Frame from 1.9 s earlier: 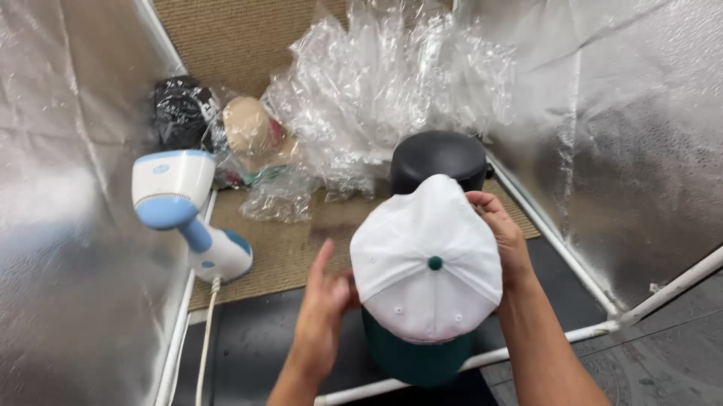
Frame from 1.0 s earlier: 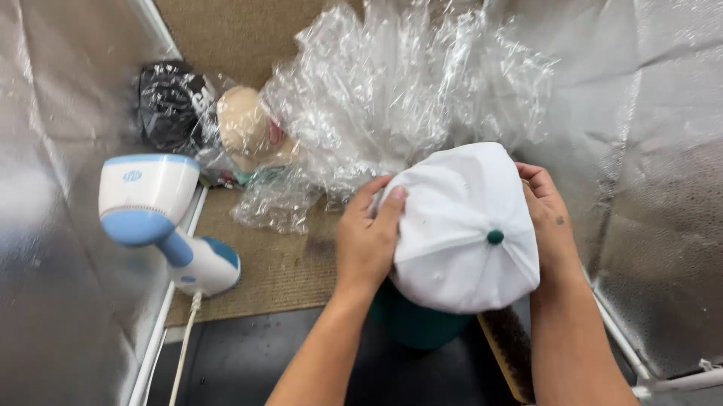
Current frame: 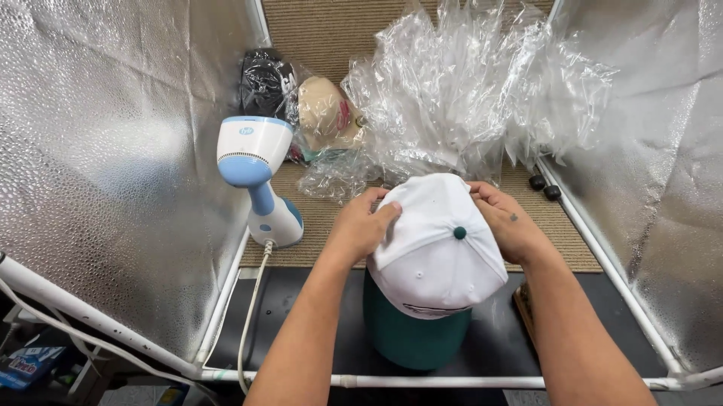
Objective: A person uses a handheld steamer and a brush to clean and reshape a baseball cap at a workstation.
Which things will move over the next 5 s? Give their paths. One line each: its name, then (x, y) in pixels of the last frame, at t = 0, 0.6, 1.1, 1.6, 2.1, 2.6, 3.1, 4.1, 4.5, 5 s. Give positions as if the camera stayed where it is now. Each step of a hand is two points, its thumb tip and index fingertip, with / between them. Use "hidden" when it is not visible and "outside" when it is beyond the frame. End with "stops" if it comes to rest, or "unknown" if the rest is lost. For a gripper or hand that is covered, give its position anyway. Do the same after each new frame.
white baseball cap with green brim: (433, 265) (426, 274) (425, 269) (423, 279) (425, 278) (424, 280) (421, 279) (427, 279) stops
wooden bristle brush: (525, 310) hidden hidden hidden hidden (542, 318) (499, 251) (440, 196) (424, 226) (445, 198)
left hand: (397, 206)/(390, 196) (392, 209)/(394, 210) (434, 355)/(452, 335) (432, 347)/(450, 336) (430, 352)/(450, 339) (427, 366)/(448, 345) (445, 320)/(443, 291) (448, 312)/(436, 285) (451, 293)/(432, 275) (447, 296)/(429, 280)
right hand: (470, 196)/(454, 191) (465, 196)/(451, 198) (459, 203)/(447, 205) (453, 207)/(445, 208) (455, 214)/(448, 215) (528, 318)/(554, 270) (514, 273)/(564, 229) (437, 196)/(433, 198) (441, 235)/(426, 222) (449, 196)/(454, 192)

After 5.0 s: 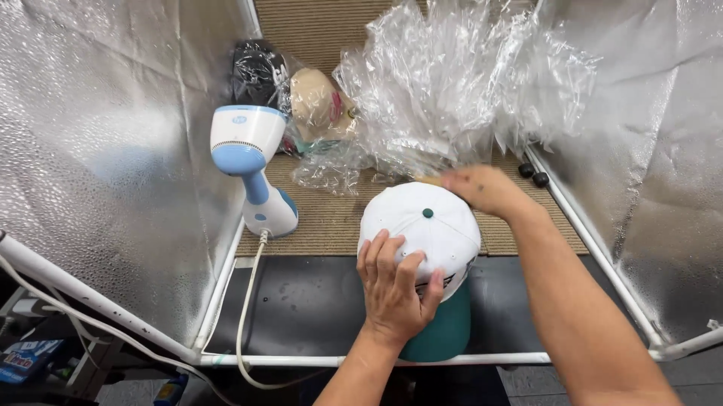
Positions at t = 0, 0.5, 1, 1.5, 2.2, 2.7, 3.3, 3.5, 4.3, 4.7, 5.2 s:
wooden bristle brush: (436, 182) (436, 203) (480, 239) (487, 229) (466, 189) (442, 200) (357, 185) (444, 210) (343, 238) (376, 223) (370, 223)
left hand: (439, 273)/(421, 259) (387, 232)/(383, 204) (385, 231)/(376, 202) (384, 232)/(369, 204) (383, 232)/(369, 203) (438, 218)/(436, 185) (357, 182)/(347, 187) (452, 222)/(442, 205) (335, 244)/(328, 226) (381, 236)/(369, 215) (382, 240)/(363, 219)
right hand: (440, 180)/(445, 178) (442, 209)/(434, 188) (464, 210)/(453, 209) (501, 245)/(504, 217) (471, 188)/(467, 183) (434, 221)/(461, 168) (437, 245)/(471, 212) (460, 226)/(474, 212) (457, 229)/(466, 203) stops

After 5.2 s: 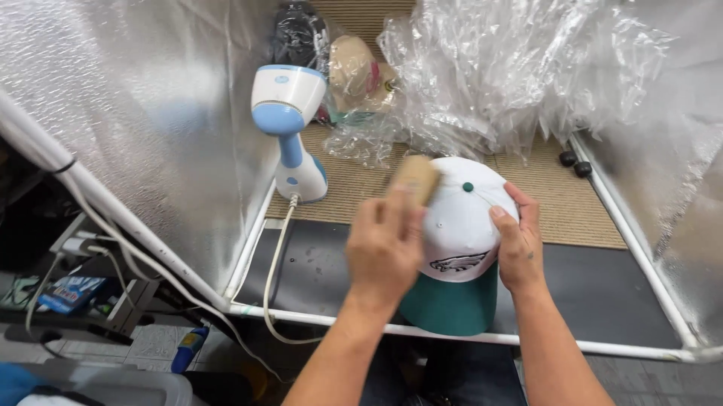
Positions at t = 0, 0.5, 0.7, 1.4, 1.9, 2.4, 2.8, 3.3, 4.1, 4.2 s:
wooden bristle brush: (409, 192) (379, 219) (440, 184) (492, 159) (471, 186) (488, 222) (470, 288) (421, 254) (402, 188) (427, 204)
left hand: (419, 209)/(402, 186) (375, 219)/(370, 221) (444, 199)/(427, 180) (504, 160)/(489, 155) (467, 199)/(459, 177) (485, 245)/(474, 202) (458, 301)/(456, 264) (405, 265)/(406, 237) (407, 211)/(384, 189) (430, 224)/(406, 196)
right hand: (492, 212)/(505, 188) (498, 207)/(508, 184) (497, 205)/(508, 185) (503, 209)/(516, 188) (502, 206)/(514, 188) (456, 160)/(447, 157) (458, 159)/(449, 168) (451, 161)/(446, 164) (467, 151)/(476, 130) (455, 202)/(459, 168)

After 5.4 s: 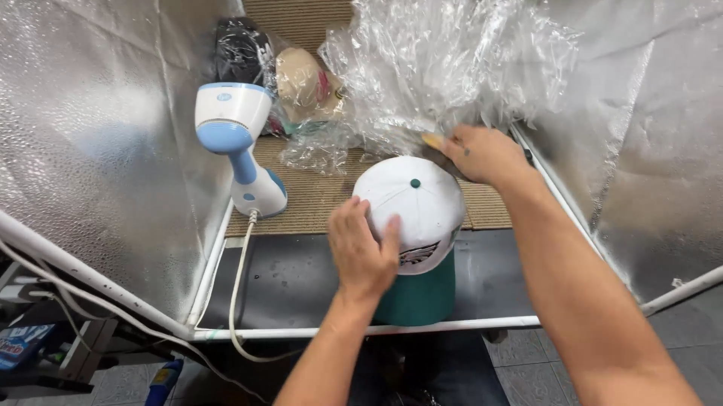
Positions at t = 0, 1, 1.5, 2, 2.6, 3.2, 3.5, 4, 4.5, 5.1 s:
wooden bristle brush: (445, 150) (459, 202) (476, 207) (366, 296) (367, 282) (398, 299) (501, 253) (388, 220) (414, 156) (456, 163)
left hand: (399, 223)/(368, 206) (370, 178)/(372, 166) (370, 177)/(371, 165) (373, 177)/(373, 167) (375, 175)/(375, 165) (372, 177)/(374, 167) (364, 181)/(359, 169) (381, 282)/(357, 259) (381, 286)/(356, 265) (383, 286)/(356, 267)
right hand: (438, 144)/(447, 146) (466, 210)/(476, 196) (480, 210)/(493, 199) (369, 317)/(374, 294) (366, 303)/(372, 282) (410, 303)/(397, 285) (500, 277)/(507, 235) (391, 236)/(391, 211) (407, 163)/(419, 148) (466, 159)/(459, 157)

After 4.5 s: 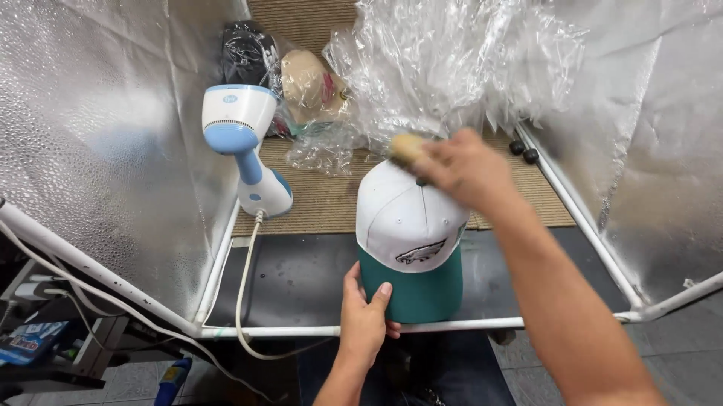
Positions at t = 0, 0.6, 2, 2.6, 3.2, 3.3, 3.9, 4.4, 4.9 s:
white baseball cap with green brim: (411, 235) (411, 235) (412, 234) (426, 210) (428, 188) (427, 187) (423, 181) stops
wooden bristle brush: (418, 156) (459, 162) (521, 232) (534, 209) stops
white and blue handheld steamer: (245, 152) (245, 152) (245, 152) (245, 152) (247, 155) (246, 158) (299, 142) (326, 125) (331, 111)
black dome-shaped hat form: hidden hidden hidden (410, 260) (410, 226) stops
left hand: (385, 284)/(360, 264) (387, 284)/(360, 265) (389, 282)/(363, 265) (398, 229)/(362, 206) (273, 164)/(226, 158) (264, 154)/(222, 154) (334, 154)/(319, 130) (358, 130)/(348, 123) (356, 127)/(350, 122)
right hand: (411, 162)/(423, 147) (470, 157)/(463, 156) (543, 224)/(547, 232) (452, 158)/(452, 166) (447, 136)/(447, 141) (445, 136)/(445, 141) (427, 123)/(421, 127) (430, 123)/(425, 132) (432, 126)/(423, 132)

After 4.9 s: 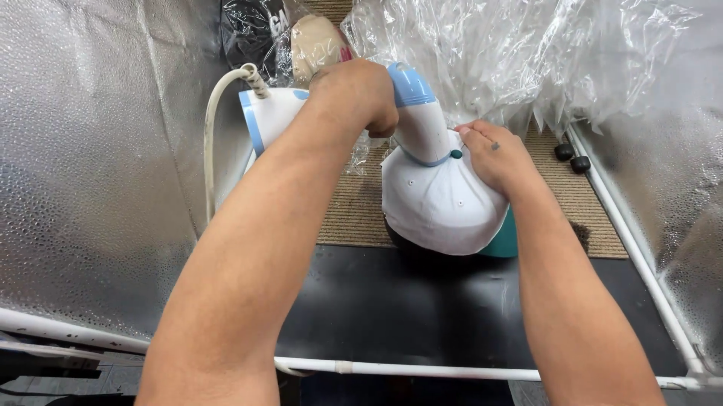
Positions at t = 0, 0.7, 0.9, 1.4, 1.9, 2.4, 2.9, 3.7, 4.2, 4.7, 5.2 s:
white baseball cap with green brim: (448, 197) (449, 200) (450, 199) (449, 199) (448, 200) (486, 234) (486, 240) (452, 197) stops
white and blue handheld steamer: (345, 113) (339, 116) (304, 140) (334, 123) (337, 159) (432, 171) (440, 170) (363, 286) (396, 301) (400, 306) (400, 298)
left hand: (374, 131)/(368, 121) (365, 131)/(364, 117) (336, 159)/(334, 138) (364, 134)/(360, 118) (367, 150)/(360, 125) (456, 178)/(460, 177) (469, 201)/(467, 175) (386, 269)/(355, 235) (398, 265)/(397, 279) (404, 277)/(409, 298) (402, 273)/(400, 286)

